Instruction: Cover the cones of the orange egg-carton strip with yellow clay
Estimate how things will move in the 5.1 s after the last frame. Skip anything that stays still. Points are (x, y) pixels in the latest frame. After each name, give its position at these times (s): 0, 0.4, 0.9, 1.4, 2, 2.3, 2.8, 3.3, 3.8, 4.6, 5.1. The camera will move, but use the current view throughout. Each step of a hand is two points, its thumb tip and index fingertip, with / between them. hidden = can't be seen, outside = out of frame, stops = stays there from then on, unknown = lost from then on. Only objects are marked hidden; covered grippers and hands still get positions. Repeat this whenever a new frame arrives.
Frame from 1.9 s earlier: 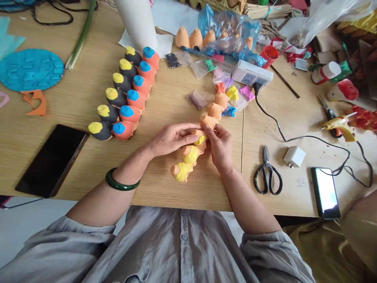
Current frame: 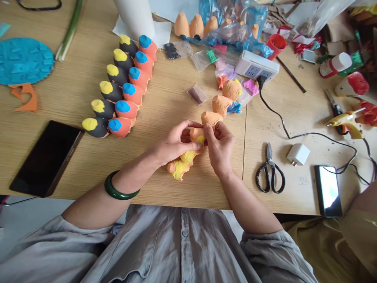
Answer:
orange egg-carton strip partly covered in yellow clay: (204, 130) (203, 130) (204, 131) (201, 132) (201, 131) (203, 131) (203, 129) (200, 131) (196, 131) (201, 128) (202, 127)
left hand: (205, 147)/(202, 129) (204, 150)/(201, 129) (201, 147)/(202, 129) (200, 151)/(197, 130) (203, 149)/(198, 130) (202, 150)/(200, 130) (202, 145)/(198, 129) (199, 141)/(197, 130) (196, 139)/(197, 137) (196, 147)/(209, 126) (198, 147)/(209, 125)
right hand: (204, 119)/(213, 137) (203, 119)/(213, 136) (202, 118)/(211, 135) (199, 121)/(210, 138) (200, 120)/(211, 137) (202, 119)/(210, 134) (202, 122)/(207, 136) (199, 126)/(201, 135) (196, 129)/(199, 137) (205, 121)/(204, 129) (205, 121)/(205, 129)

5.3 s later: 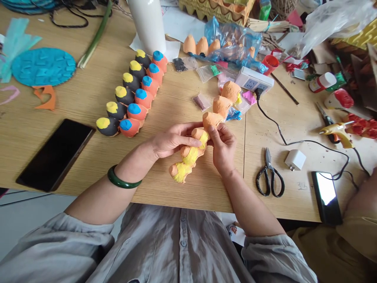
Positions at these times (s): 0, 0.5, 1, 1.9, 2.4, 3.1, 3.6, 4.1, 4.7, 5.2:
orange egg-carton strip partly covered in yellow clay: (206, 130) (203, 132) (198, 134) (202, 134) (205, 132) (206, 130) (208, 131) (204, 132) (200, 126) (199, 124)
left hand: (204, 146)/(213, 128) (205, 144)/(211, 131) (203, 139)/(205, 133) (208, 140)/(209, 136) (207, 144)/(212, 132) (199, 146)/(207, 140) (204, 136)/(213, 127) (204, 143)/(207, 112) (202, 138)/(198, 106) (200, 137)/(195, 101)
right hand: (210, 124)/(208, 131) (204, 128)/(205, 136) (200, 131)/(200, 137) (207, 124)/(206, 134) (211, 120)/(210, 131) (213, 124)/(213, 135) (217, 120)/(215, 131) (210, 121)/(210, 132) (207, 121)/(205, 134) (207, 123)/(204, 133)

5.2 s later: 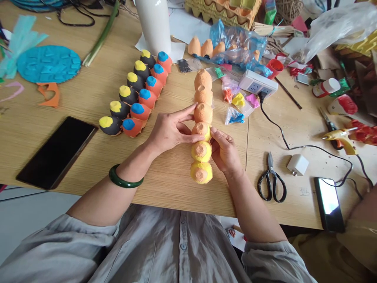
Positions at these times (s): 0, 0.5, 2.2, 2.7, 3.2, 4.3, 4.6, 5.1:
left hand: (203, 139)/(199, 103) (203, 137)/(200, 102) (211, 133)/(206, 100) (209, 139)/(204, 100) (210, 136)/(204, 103) (210, 143)/(206, 106) (211, 143)/(207, 107) (208, 142)/(207, 109)
right hand: (211, 126)/(207, 135) (214, 121)/(208, 133) (213, 121)/(204, 133) (218, 118)/(209, 134) (221, 119)/(212, 135) (213, 127)/(206, 146) (213, 125)/(207, 142) (213, 123)/(210, 136)

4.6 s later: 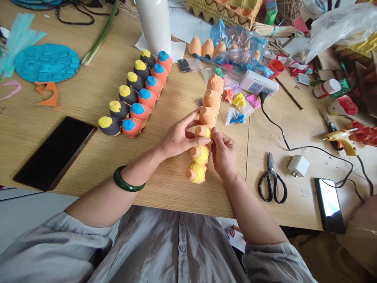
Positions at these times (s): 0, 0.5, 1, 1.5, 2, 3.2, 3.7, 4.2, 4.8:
orange egg-carton strip partly covered in yellow clay: (206, 127) (207, 129) (206, 129) (206, 129) (211, 128) (214, 128) (220, 124) (226, 120) (217, 125)
left hand: (212, 144)/(208, 107) (209, 143)/(207, 110) (206, 139)/(204, 106) (204, 130)/(203, 105) (204, 123)/(194, 118) (196, 132)/(190, 138) (192, 133)/(195, 133) (179, 138)/(196, 136) (194, 127)/(193, 125)
right hand: (213, 126)/(208, 142) (214, 124)/(210, 137) (218, 121)/(211, 138) (216, 121)/(209, 139) (222, 120)/(212, 137) (224, 117)/(224, 137) unknown

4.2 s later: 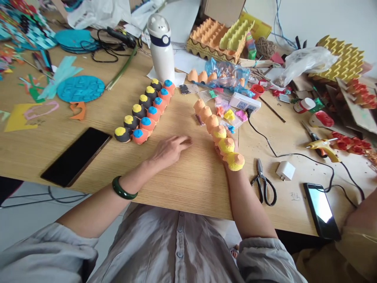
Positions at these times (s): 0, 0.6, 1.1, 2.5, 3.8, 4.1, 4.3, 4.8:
orange egg-carton strip partly covered in yellow clay: (216, 130) (209, 133) (208, 133) (206, 134) (221, 129) (222, 128) (222, 128) (219, 129)
left hand: (178, 145)/(192, 143) (190, 135)/(189, 133) (193, 133)/(201, 128) (192, 133)/(191, 137) (187, 156)/(193, 140) (193, 113)/(197, 107) (185, 98)/(188, 95) (200, 110)/(198, 101)
right hand: (221, 121)/(211, 119) (219, 127)/(211, 140) (219, 125)/(214, 141) (212, 128)/(214, 143) (232, 123)/(221, 134) (232, 123)/(222, 133) (232, 123)/(223, 135) (229, 124)/(225, 136)

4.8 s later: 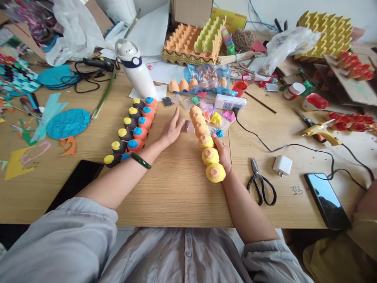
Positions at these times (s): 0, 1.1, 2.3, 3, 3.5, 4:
orange egg-carton strip partly covered in yellow clay: (204, 138) (192, 145) (189, 147) (189, 146) (188, 149) (185, 152)
left hand: (185, 120)/(182, 111) (187, 150)/(191, 140) (191, 159)/(191, 145) (187, 160)/(194, 145) (190, 161)/(193, 147) (190, 164)/(189, 155)
right hand: (212, 131)/(212, 144) (194, 145)/(193, 155) (190, 146)/(191, 156) (192, 144)/(192, 155) (189, 146)/(190, 157) (185, 149)/(188, 161)

